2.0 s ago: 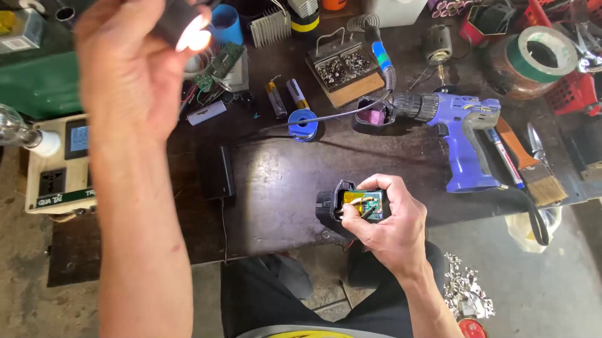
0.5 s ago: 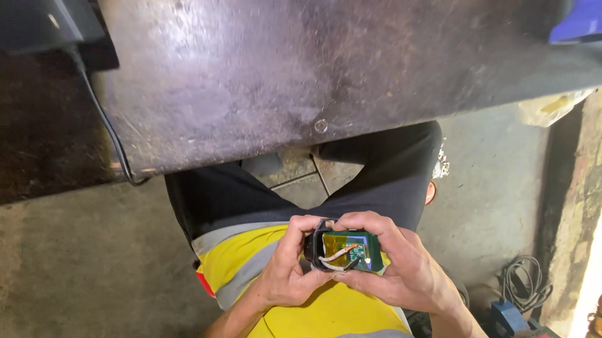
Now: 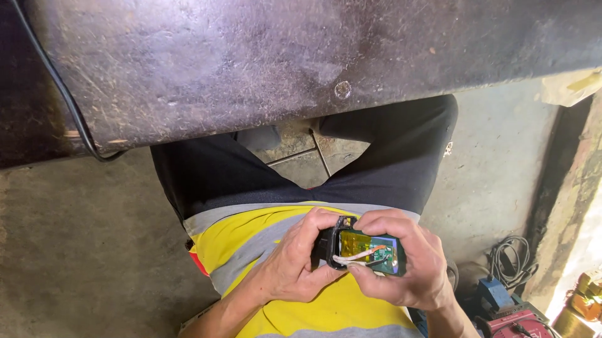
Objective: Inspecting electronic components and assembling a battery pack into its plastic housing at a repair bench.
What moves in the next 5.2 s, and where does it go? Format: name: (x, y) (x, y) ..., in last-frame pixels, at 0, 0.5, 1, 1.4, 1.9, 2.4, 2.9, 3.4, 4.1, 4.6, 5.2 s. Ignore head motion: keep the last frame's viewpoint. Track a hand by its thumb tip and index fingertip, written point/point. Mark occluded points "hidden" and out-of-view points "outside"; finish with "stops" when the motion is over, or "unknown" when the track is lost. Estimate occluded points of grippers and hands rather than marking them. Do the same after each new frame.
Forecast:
green battery pack with circuit board: (371, 253) (361, 248) (357, 243) (360, 235) (355, 233) (358, 240) (353, 245) (349, 247) (349, 226) (342, 218) (337, 223)
black plastic battery housing: (329, 245) (326, 239) (326, 242) (329, 242) (322, 232) (321, 239) (318, 238) (316, 240) (316, 221) (319, 212) (313, 225)
left hand: (351, 263)/(344, 227) (336, 257)/(337, 227) (331, 257)/(344, 210) (338, 245)/(343, 216) (329, 235)/(335, 215) (345, 261)/(337, 204) (341, 258)/(335, 209) (338, 259)/(334, 210) (324, 238)/(328, 201) (333, 226)/(335, 183) (331, 231)/(334, 208)
right hand: (352, 266)/(367, 229) (350, 286)/(361, 213) (353, 280)/(355, 214) (351, 262)/(358, 213) (343, 255)/(360, 218) (358, 263)/(355, 218) (345, 267)/(356, 231) (341, 267)/(345, 235) (390, 184)/(322, 190) (361, 173)/(319, 191) (364, 156)/(313, 195)

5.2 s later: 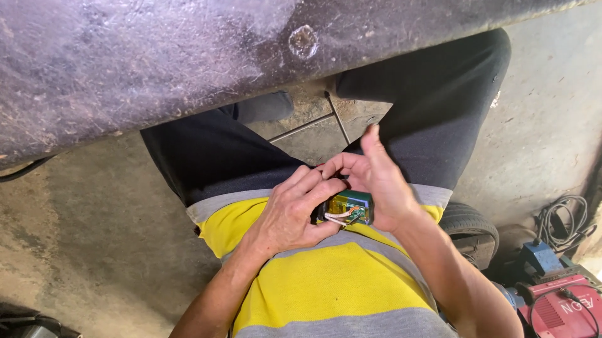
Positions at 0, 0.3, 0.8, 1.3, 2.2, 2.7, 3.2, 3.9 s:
green battery pack with circuit board: (349, 207) (348, 207) (345, 202) (343, 201) (342, 201) (347, 201) (345, 199) (341, 197)
black plastic battery housing: (321, 210) (320, 209) (318, 204) (319, 202) (316, 192) (320, 194) (320, 195) (313, 194)
left hand: (343, 217)/(345, 190) (342, 217)/(343, 190) (344, 218)/(343, 186) (345, 218)/(346, 181) (338, 224)/(335, 171) (346, 222)/(335, 178) (343, 222)/(331, 180) (340, 219)/(328, 179)
right hand: (380, 126)/(321, 175) (379, 133)/(322, 177) (370, 131)/(322, 176) (358, 133)/(324, 179) (368, 129)/(314, 167) (384, 138)/(323, 172) (370, 140)/(327, 175) (335, 237)/(333, 169)

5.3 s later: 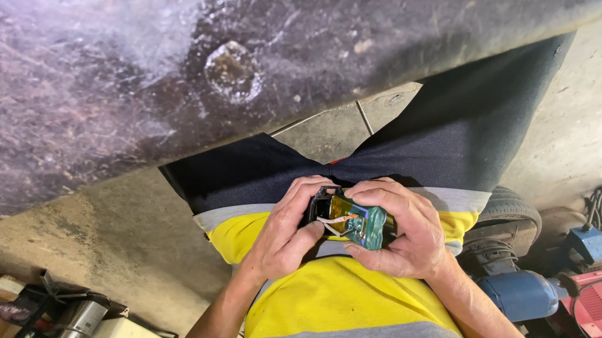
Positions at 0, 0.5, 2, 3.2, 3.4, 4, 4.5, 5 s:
green battery pack with circuit board: (358, 223) (349, 230) (342, 228) (324, 223) (322, 230) (315, 221) stops
black plastic battery housing: (318, 208) (314, 203) (308, 216) (301, 206) (299, 208) (288, 214) (293, 221) (293, 221)
left hand: (316, 223)/(333, 193) (315, 212)/(322, 179) (310, 243)/(315, 199) (289, 216)/(292, 219) (290, 218)/(296, 216) (295, 214)/(295, 205) (310, 240)/(305, 205) (311, 236)/(301, 206)
right hand: (347, 244)/(358, 195) (341, 249)/(345, 206) (333, 246)/(340, 210) (316, 249)/(320, 197) (315, 247)/(318, 204) (310, 244)/(314, 197) (318, 244)/(321, 195) (316, 241)/(317, 199)

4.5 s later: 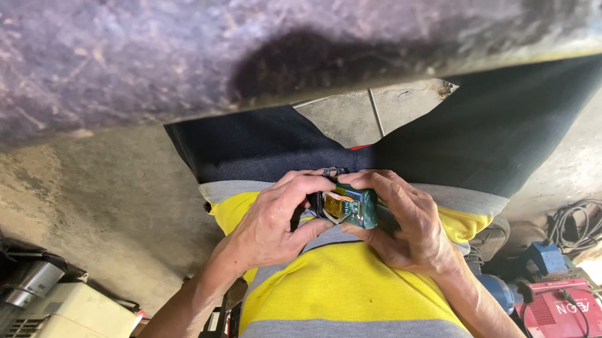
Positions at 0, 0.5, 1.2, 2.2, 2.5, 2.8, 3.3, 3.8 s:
green battery pack with circuit board: (351, 207) (350, 206) (362, 199) (375, 184) (377, 184) (374, 183) (363, 177) (381, 168)
black plastic battery housing: (315, 202) (314, 202) (322, 201) (342, 179) (345, 178) (343, 177) (339, 172) (349, 151)
left hand: (330, 224)/(331, 187) (331, 220)/(326, 188) (343, 221)/(346, 172) (364, 204)/(357, 137) (362, 203)/(365, 145) (358, 199)/(362, 145) (354, 195)/(364, 141) (379, 205)/(335, 106)
right hand: (344, 230)/(356, 178) (343, 227)/(351, 182) (355, 226)/(356, 176) (421, 109)/(337, 155) (411, 112)/(347, 161) (404, 110)/(341, 155) (385, 111)/(342, 148) (433, 101)/(370, 135)

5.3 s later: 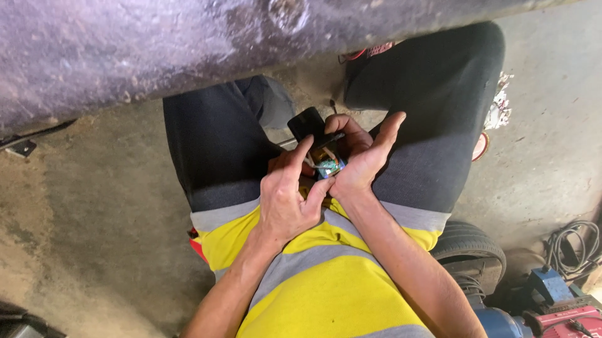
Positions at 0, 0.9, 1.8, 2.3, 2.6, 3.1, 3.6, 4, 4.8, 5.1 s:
green battery pack with circuit board: (327, 164) (324, 163) (321, 164) (317, 166) (319, 188) (293, 192) (293, 191) (291, 193) (295, 194) (297, 194)
black plastic battery housing: (313, 132) (311, 133) (306, 141) (305, 141) (303, 156) (273, 162) (275, 159) (277, 157) stops
left hand: (333, 178)/(313, 136) (326, 175)/(312, 140) (327, 179)/(307, 137) (320, 178)/(307, 141) (320, 214)/(299, 163) (305, 204)/(280, 169) (309, 201)/(286, 168) (282, 207)/(276, 166) (282, 201)/(284, 168) (284, 198)/(287, 170)
right hand: (401, 119)/(324, 124) (396, 115)/(326, 127) (378, 109)/(312, 135) (364, 113)/(313, 137) (355, 135)/(313, 158) (293, 205)/(288, 160) (299, 181)/(297, 161) (302, 185)/(299, 161) stops

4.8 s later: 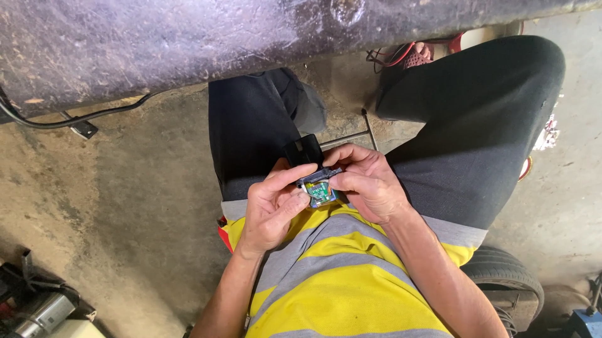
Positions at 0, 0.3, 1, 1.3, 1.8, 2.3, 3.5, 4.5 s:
green battery pack with circuit board: (320, 192) (321, 193) (321, 188) (320, 186) (322, 187) (318, 180) (321, 179) (315, 179)
black plastic battery housing: (309, 157) (310, 157) (309, 155) (309, 151) (309, 152) (301, 147) stops
left hand: (307, 197)/(311, 166) (309, 195)/(314, 168) (313, 192)/(316, 165) (298, 184)/(307, 156) (309, 188)/(313, 160) (306, 182)/(305, 159) (310, 189)/(305, 161) (322, 203)/(307, 152)
right hand: (329, 186)/(328, 163) (330, 187)/(329, 164) (328, 183)/(331, 160) (330, 180)/(332, 155) (328, 180)/(329, 155) (323, 180)/(326, 144) (318, 189)/(323, 151) (331, 171)/(326, 148)

